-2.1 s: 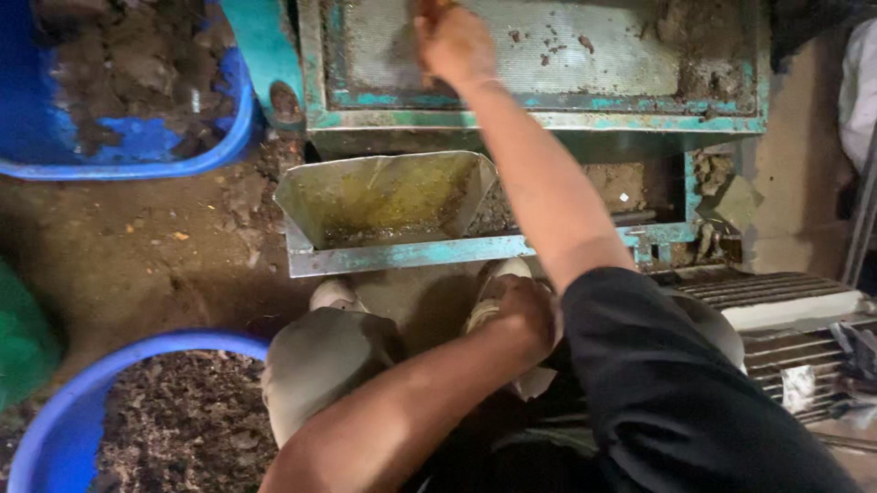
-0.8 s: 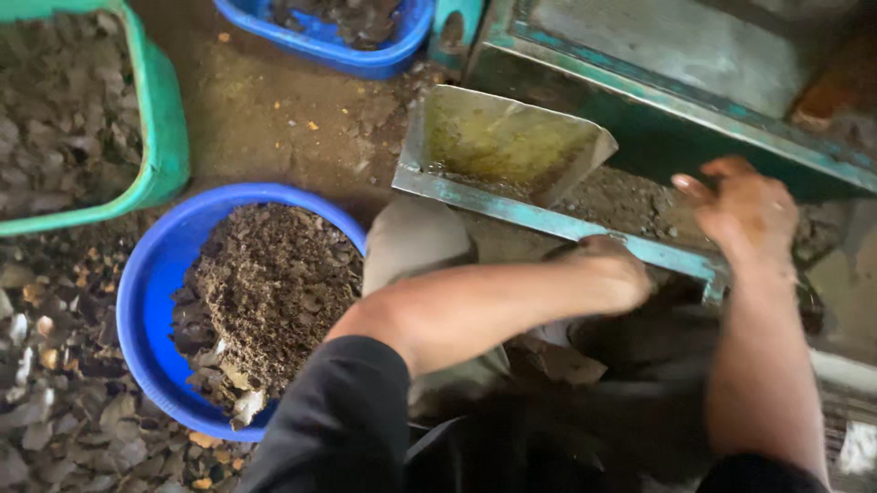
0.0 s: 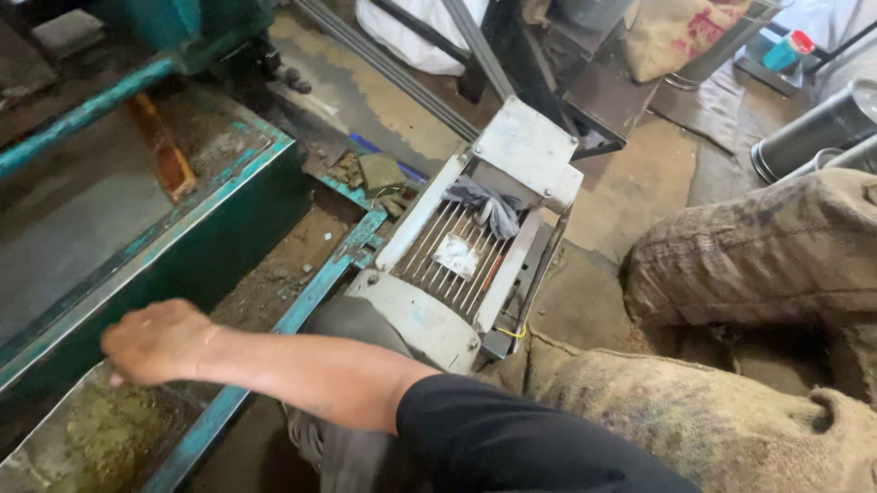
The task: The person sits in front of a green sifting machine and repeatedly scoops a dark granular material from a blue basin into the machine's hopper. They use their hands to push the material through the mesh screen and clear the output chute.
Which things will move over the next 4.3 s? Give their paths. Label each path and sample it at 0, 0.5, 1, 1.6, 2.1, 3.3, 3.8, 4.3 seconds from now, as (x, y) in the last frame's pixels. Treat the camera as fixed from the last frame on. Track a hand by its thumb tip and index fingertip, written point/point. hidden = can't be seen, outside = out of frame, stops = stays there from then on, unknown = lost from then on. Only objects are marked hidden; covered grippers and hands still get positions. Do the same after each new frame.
right hand: (112, 384)/(137, 357) (117, 390)/(146, 350) (125, 412)/(140, 367) (129, 411)/(141, 371) (127, 417)/(140, 374) (123, 421)/(132, 376) stops

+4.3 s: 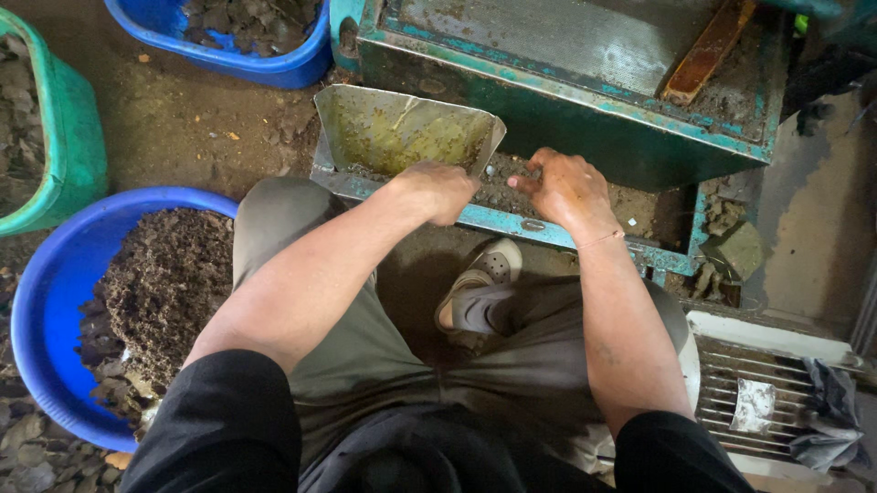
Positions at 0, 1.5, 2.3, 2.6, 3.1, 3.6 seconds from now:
brown wooden scraper block: (710, 51) (710, 51) (705, 59) (692, 41) outside (523, 2)
left hand: (441, 208)/(462, 194) (460, 204)/(475, 199) (492, 216)/(497, 217) (480, 240)/(487, 230) (486, 259)/(494, 250) (482, 262)/(488, 255)
right hand: (509, 184)/(533, 167) (697, 124)/(704, 134) (679, 72)/(722, 76) (662, 53)/(680, 62) outside outside/(531, 12)

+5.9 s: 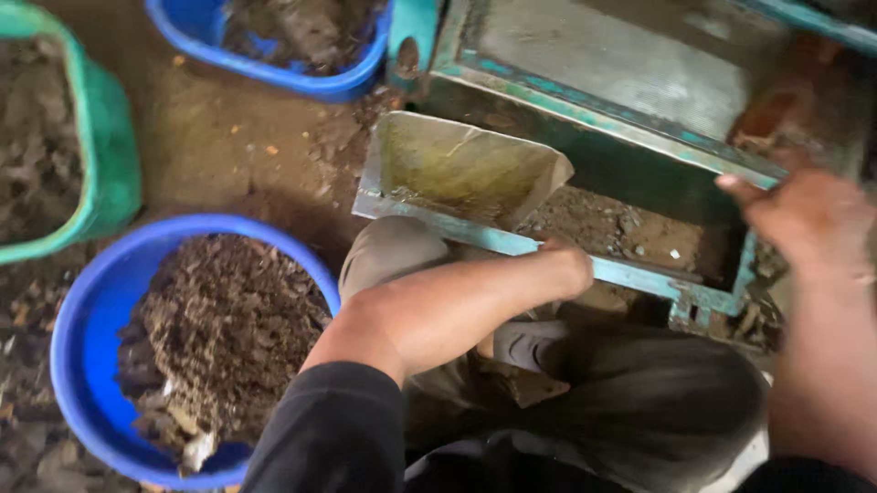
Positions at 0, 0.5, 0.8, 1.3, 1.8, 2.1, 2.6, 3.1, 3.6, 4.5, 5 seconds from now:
left hand: (559, 294)/(559, 284) (541, 287)/(546, 279) (532, 276)/(537, 271) (533, 278)/(541, 272) (533, 278)/(539, 270) (538, 275)/(546, 267) (538, 275)/(544, 266) (536, 275)/(542, 267) (535, 276)/(542, 268) (528, 276)/(531, 272) (534, 271)/(538, 268)
right hand: (725, 179)/(778, 163) (627, 217)/(663, 193) (609, 216)/(639, 190) (611, 219)/(638, 193) (607, 221)/(634, 194) (607, 223)/(633, 194) (606, 223)/(631, 195) (604, 225)/(629, 196) (602, 226)/(627, 197) (591, 230)/(614, 200) (595, 230)/(621, 197)

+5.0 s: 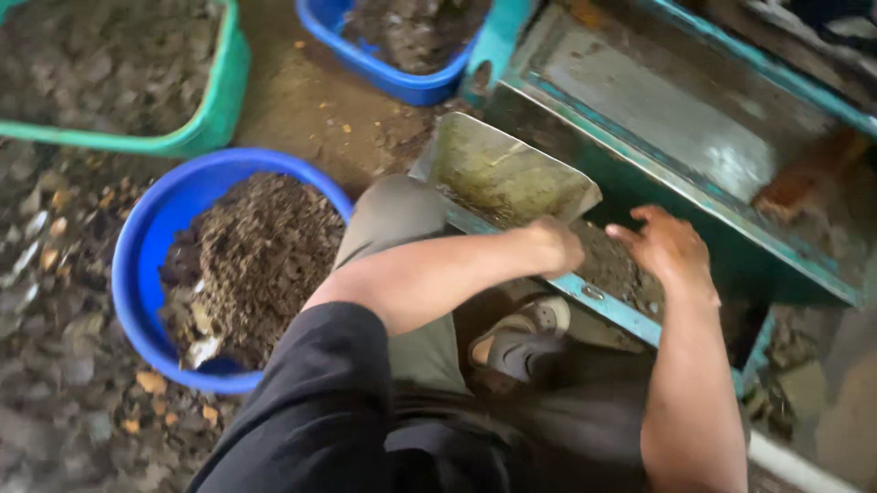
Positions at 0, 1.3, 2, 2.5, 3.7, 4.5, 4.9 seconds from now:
left hand: (548, 266)/(553, 266) (577, 237)/(606, 236) (512, 234)/(553, 229) (529, 235)/(561, 228) (543, 282)/(550, 281) (534, 292)/(545, 288) (560, 275)/(568, 266)
right hand: (608, 231)/(639, 212) (655, 214)/(673, 213) (663, 215)/(680, 209) (671, 218)/(689, 214) (653, 206)/(667, 195) (646, 209)/(660, 196) (708, 177)/(734, 168)

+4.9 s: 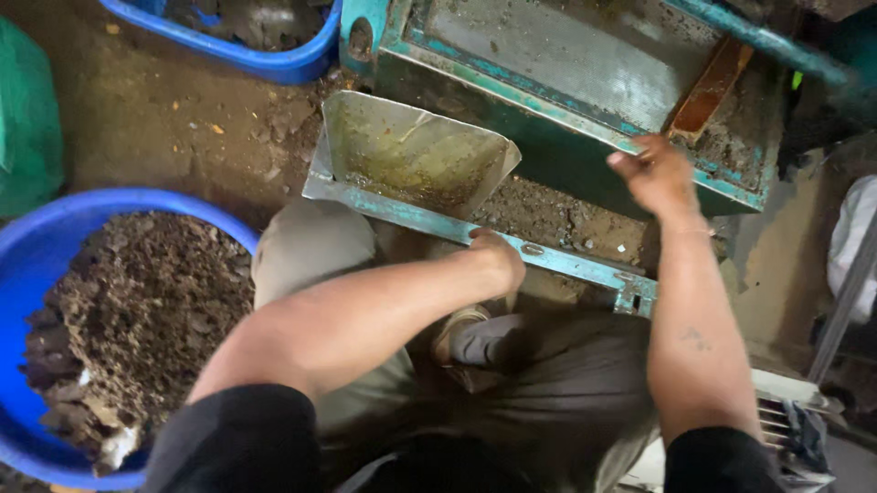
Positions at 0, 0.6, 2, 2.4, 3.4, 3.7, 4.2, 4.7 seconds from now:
brown wooden scraper block: (708, 90) (706, 104) (542, 13) (555, 29) outside outside (677, 73) (706, 86)
left hand: (490, 290)/(495, 274) (518, 257)/(519, 249) (488, 288)/(498, 258) (491, 286)/(501, 263) (505, 282)/(515, 264) (507, 286)/(515, 264) (497, 286)/(503, 267) (499, 294)/(503, 276)
right hand: (615, 159)/(636, 143) (679, 120)/(721, 135) outside/(528, 31) (550, 14)/(549, 50) outside outside/(479, 22) (663, 80)/(669, 111) (667, 166)/(707, 177)

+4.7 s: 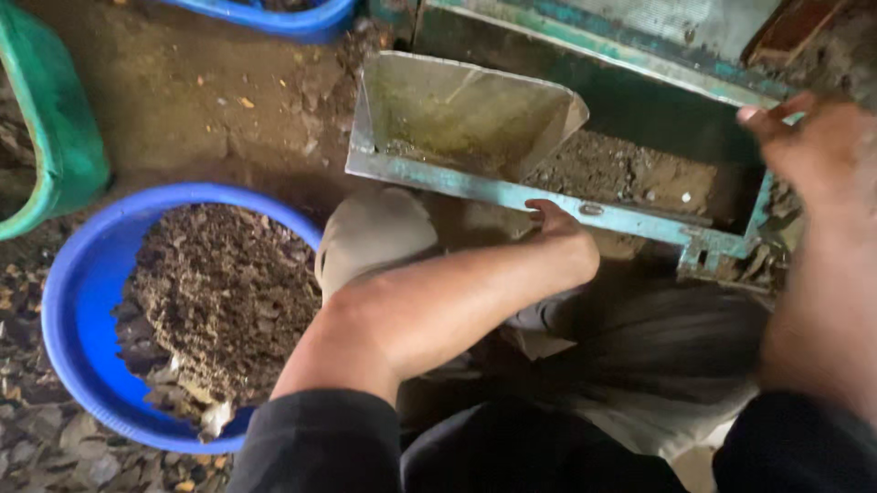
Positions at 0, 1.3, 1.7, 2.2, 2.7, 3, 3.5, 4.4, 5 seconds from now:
left hand: (552, 273)/(554, 251) (526, 275)/(532, 255) (529, 270)/(536, 254) (530, 272)/(537, 255) (536, 272)/(544, 257) (561, 257)/(563, 253) (538, 264)/(556, 247) (533, 271)/(541, 258) (529, 272)/(537, 253)
right hand: (755, 118)/(802, 128) (609, 179)/(630, 161) (608, 179)/(629, 160) (608, 182)/(629, 160) (611, 183)/(633, 161) (621, 184)/(648, 176) (626, 191)/(641, 173) (611, 187)/(629, 165) (604, 188)/(623, 170)

